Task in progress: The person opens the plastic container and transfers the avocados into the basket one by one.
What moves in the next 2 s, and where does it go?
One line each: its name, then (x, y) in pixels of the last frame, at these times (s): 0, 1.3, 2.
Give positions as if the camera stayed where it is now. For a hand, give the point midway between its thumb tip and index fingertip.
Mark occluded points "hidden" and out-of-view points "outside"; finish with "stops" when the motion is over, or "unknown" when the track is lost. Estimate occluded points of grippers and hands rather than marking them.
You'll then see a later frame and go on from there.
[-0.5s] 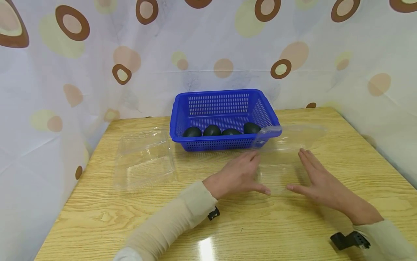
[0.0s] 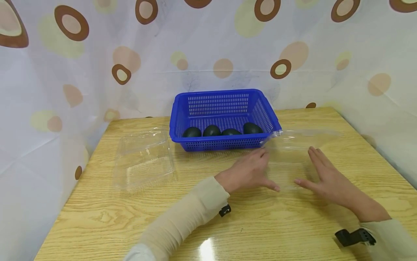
clear plastic clamshell container: (293, 161) (308, 153) (302, 152)
left hand: (277, 169) (289, 161) (279, 153)

